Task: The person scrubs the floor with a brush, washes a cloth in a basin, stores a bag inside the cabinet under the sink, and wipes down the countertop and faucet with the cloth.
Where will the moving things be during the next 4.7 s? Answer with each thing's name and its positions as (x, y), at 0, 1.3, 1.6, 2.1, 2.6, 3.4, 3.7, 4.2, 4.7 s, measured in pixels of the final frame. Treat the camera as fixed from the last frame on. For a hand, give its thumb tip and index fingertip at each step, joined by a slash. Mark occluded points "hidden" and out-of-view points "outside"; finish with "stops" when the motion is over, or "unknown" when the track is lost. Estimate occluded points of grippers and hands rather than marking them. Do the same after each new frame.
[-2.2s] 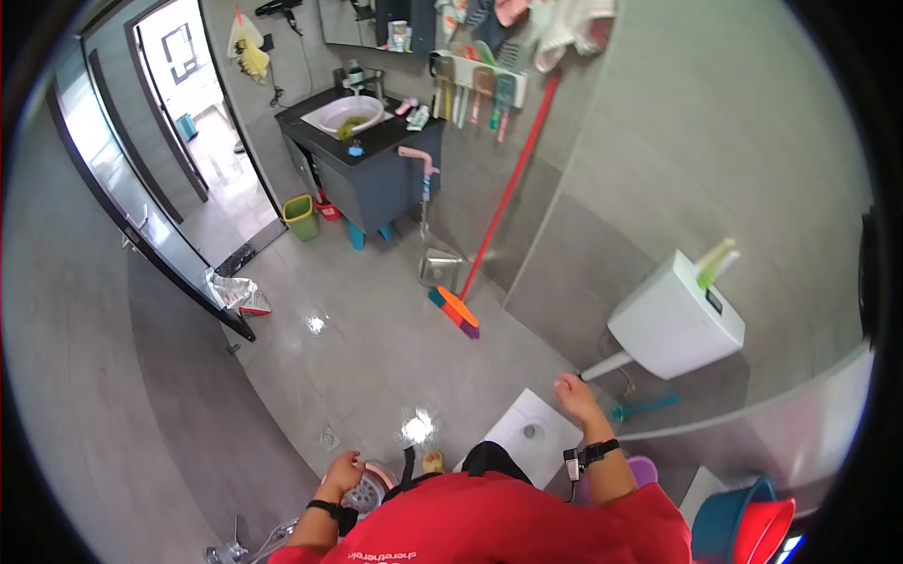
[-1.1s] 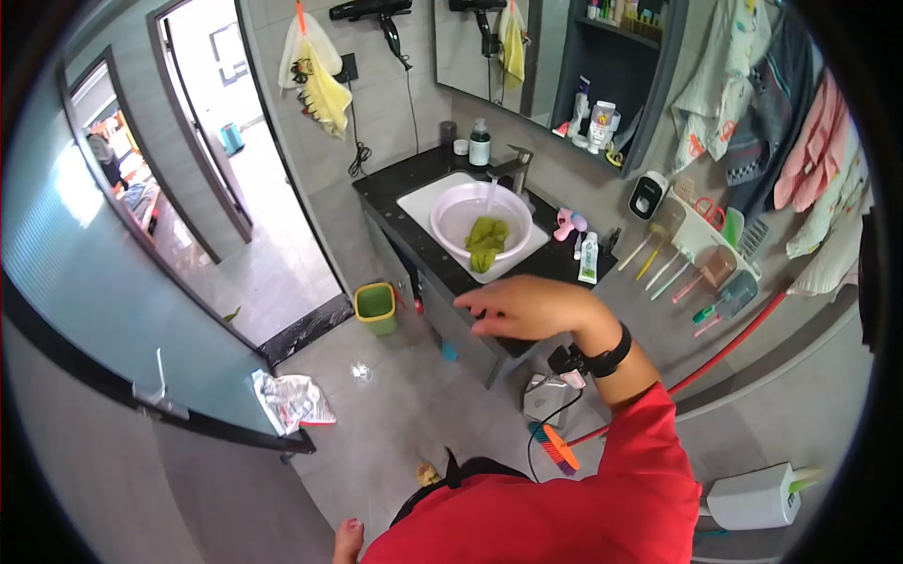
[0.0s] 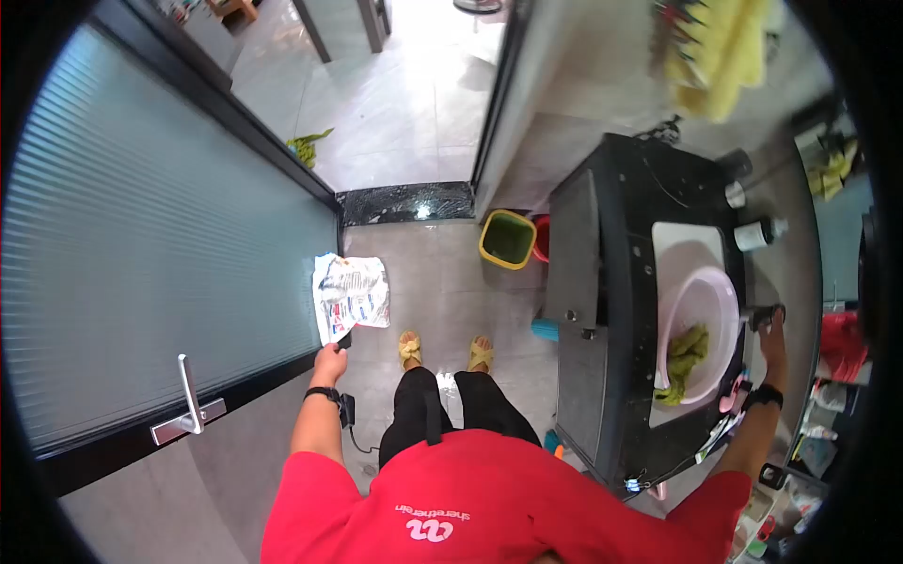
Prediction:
white printed plastic bag: (350, 293) (350, 293) (350, 293) (350, 293) (350, 293) (351, 295) (352, 296) (377, 310) (385, 322)
blue binder clip: (634, 485) hidden hidden hidden (422, 432) (485, 319) (425, 333) (412, 302) (418, 316)
left hand: (342, 352)/(335, 347) (373, 327)/(371, 321) (360, 348)/(358, 343) (373, 348)/(371, 345) (365, 346)/(363, 344) (350, 326)/(348, 325) (354, 330)/(353, 322) (354, 338)/(356, 330) (375, 350)/(374, 346)
right hand: (765, 324)/(777, 309) (536, 425)/(534, 423) (505, 427)/(502, 431) (444, 428)/(447, 433) (419, 427)/(418, 432) (490, 324)/(493, 322) (432, 329)/(429, 323) (409, 290)/(409, 279) (415, 304)/(413, 306)

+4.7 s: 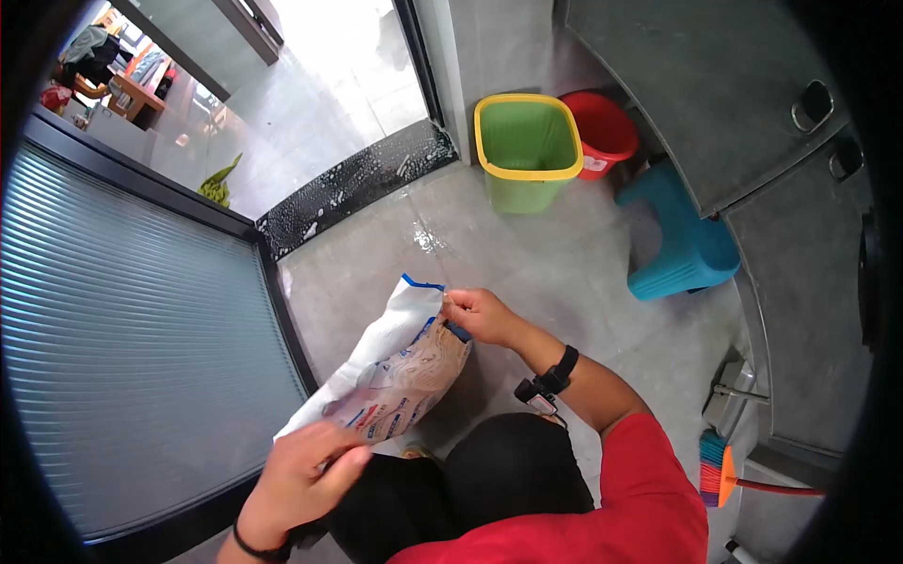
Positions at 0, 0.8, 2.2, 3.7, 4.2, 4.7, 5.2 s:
white printed plastic bag: (391, 374) (428, 371) (422, 387) (469, 360) (647, 301) (710, 345) (784, 313)
blue binder clip: (457, 330) (488, 344) hidden (544, 385) (687, 388) (750, 437) (812, 440)
gray cabinet door: (705, 85) (705, 85) (705, 85) (705, 85) outside hidden outside
left hand: (376, 460)/(372, 448) (456, 387)/(445, 367) (414, 393)/(422, 386) (655, 250)/(681, 196) unknown
right hand: (439, 309)/(438, 316) (461, 324)/(468, 338) (464, 352)/(446, 333) (550, 397)/(538, 378) (675, 391)/(681, 368) (737, 436)/(734, 439) (799, 435)/(794, 428)

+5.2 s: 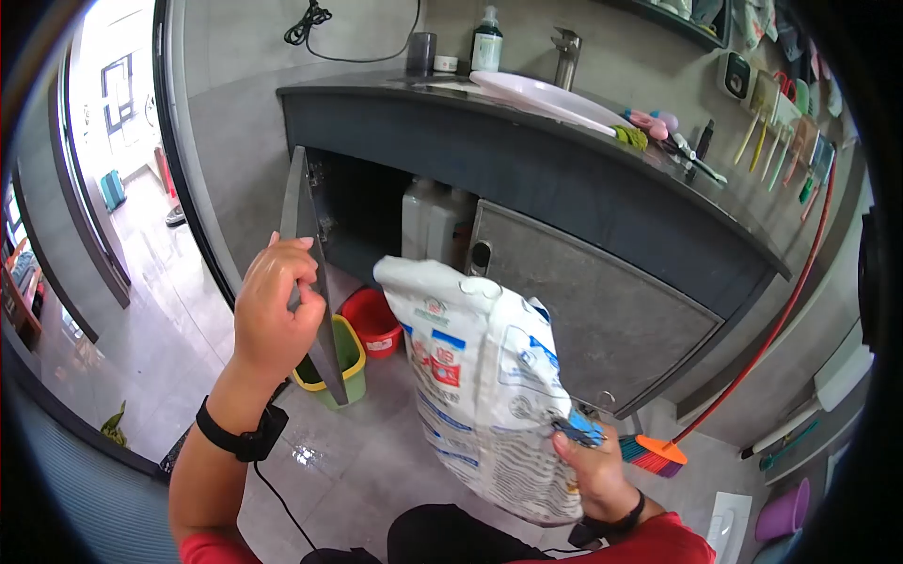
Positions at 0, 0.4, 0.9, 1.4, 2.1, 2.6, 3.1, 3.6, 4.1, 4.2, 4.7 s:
white printed plastic bag: (483, 388) (388, 305) (325, 244) (315, 234) (337, 236) (325, 230) (332, 223) (352, 219) (342, 203) (342, 201) (369, 198)
blue binder clip: (583, 429) (437, 289) (360, 177) (381, 178) (382, 190) (386, 190) (375, 208) (378, 236) (372, 201) (370, 200) (386, 187)
gray cabinet door: (308, 268) (283, 264) (267, 247) (260, 243) (252, 241) (268, 253) stops
left hand: (300, 285)/(304, 279) (239, 296)/(245, 291) (222, 293)/(228, 291) (224, 293)/(223, 291) (189, 292)/(194, 284) (308, 308)/(306, 304) (313, 286)/(336, 273) (318, 257)/(339, 249) (346, 256)/(329, 253) (363, 257)/(326, 250) (389, 235)/(361, 214)
right hand: (555, 439)/(552, 436) (415, 295)/(407, 290) (345, 181)/(341, 184) (364, 175)/(360, 176) (362, 184)/(359, 191) (368, 184)/(364, 196) (355, 202)/(363, 196) (365, 224)/(364, 236) (355, 197)/(361, 203) (347, 203)/(360, 197) (365, 214)/(391, 194)

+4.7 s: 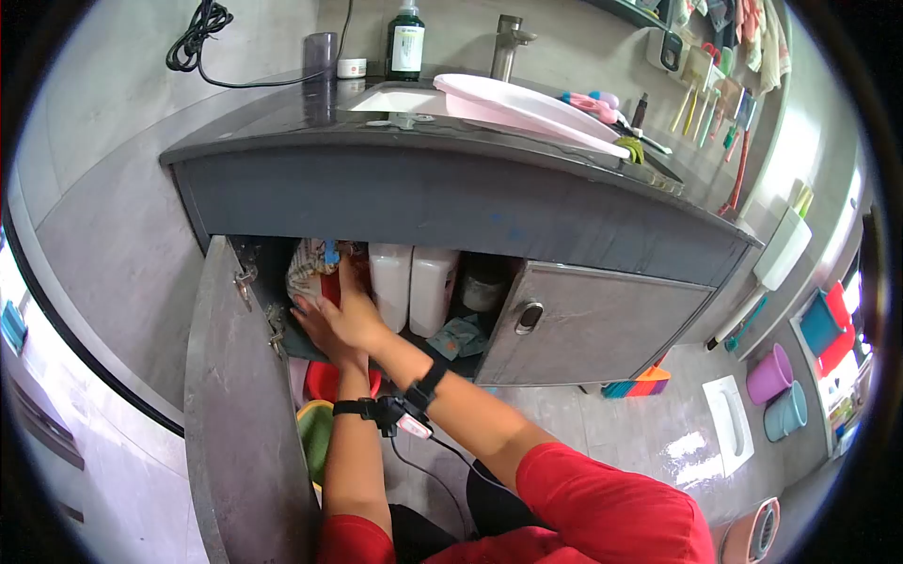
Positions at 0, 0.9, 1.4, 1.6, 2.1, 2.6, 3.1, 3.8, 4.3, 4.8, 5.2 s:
white printed plastic bag: (316, 274) (349, 289) (349, 289) (349, 289) hidden hidden hidden hidden hidden hidden hidden
green cloth: (629, 148) (629, 148) (629, 148) (629, 148) (629, 148) (629, 148) (568, 109) (532, 129) (521, 156) (485, 144) (512, 122)
gray cabinet door: (243, 409) (229, 436) (317, 378) (352, 341) (373, 315) (352, 329) (352, 329) hidden hidden hidden hidden
left hand: (348, 305)/(304, 293) (340, 550)/(324, 549) (477, 475)/(437, 462) (481, 424)/(405, 407) (486, 380)/(404, 376) (464, 427)/(410, 392) (393, 516)/(379, 478) (572, 37)/(565, 77) (501, 98)/(531, 117) (476, 115)/(477, 117) (523, 83)/(524, 107)
right hand: (320, 298)/(341, 259) (627, 318)/(615, 312) (619, 329)/(611, 319) (614, 319)/(608, 318) (635, 336)/(622, 332) (648, 275)/(642, 283) (597, 76)/(589, 83) (544, 84)/(529, 91) (537, 133)/(521, 147) (512, 119)/(496, 116) (527, 100)/(511, 98)

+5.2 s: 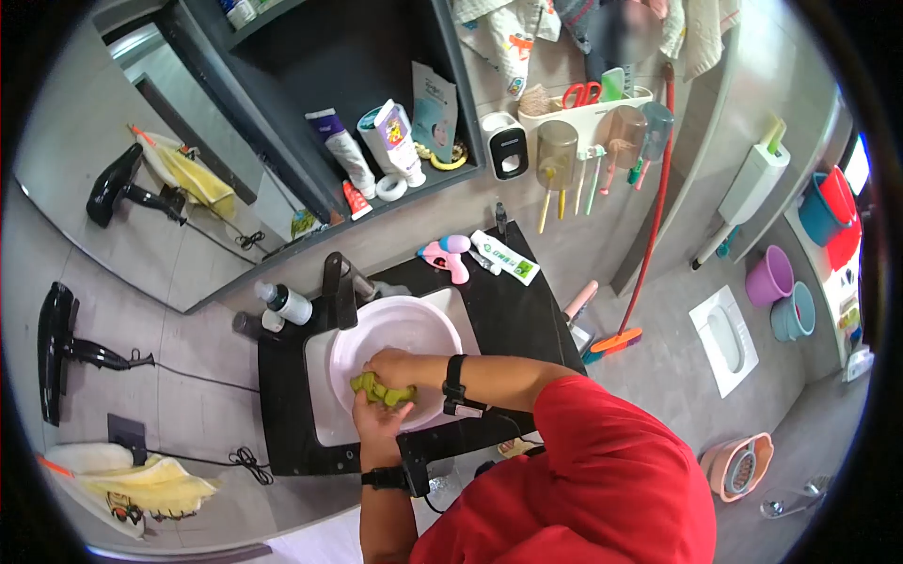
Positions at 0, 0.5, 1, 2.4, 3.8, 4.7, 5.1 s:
green cloth: (381, 389) (405, 390) (363, 379) (390, 394) (379, 390) (580, 349) (505, 312)
left hand: (369, 389)/(381, 379) (368, 372)/(382, 367) (338, 370)/(350, 355) (399, 379)/(401, 378) (414, 392)/(382, 375) (495, 446)/(505, 431) (437, 480)/(448, 464)
right hand: (379, 381)/(370, 376) (386, 381)/(391, 375) (350, 353)/(357, 358) (357, 370)/(352, 372) (376, 371)/(373, 354) (579, 298)/(558, 296) (477, 329)/(467, 308)

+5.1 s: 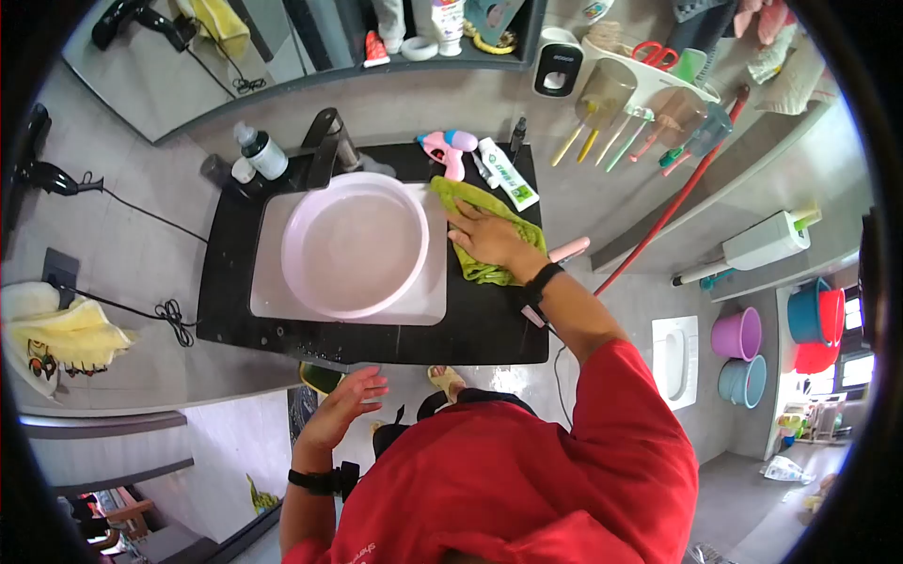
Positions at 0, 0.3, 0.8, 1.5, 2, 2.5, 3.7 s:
green cloth: (488, 230) (480, 319) (286, 330) (232, 279) (258, 264) (350, 165) (371, 192)
left hand: (358, 386)/(376, 371) (320, 438)/(338, 424) (301, 502)/(316, 489) (305, 499)/(315, 490) (303, 480)/(314, 469) (281, 450)/(294, 443) (289, 453)/(300, 446)
right hand: (454, 234)/(451, 209) (442, 338)/(440, 302) (261, 365)/(248, 336) (217, 279)/(214, 258) (261, 229)/(266, 229) (374, 119)/(367, 116) (361, 180)/(371, 159)

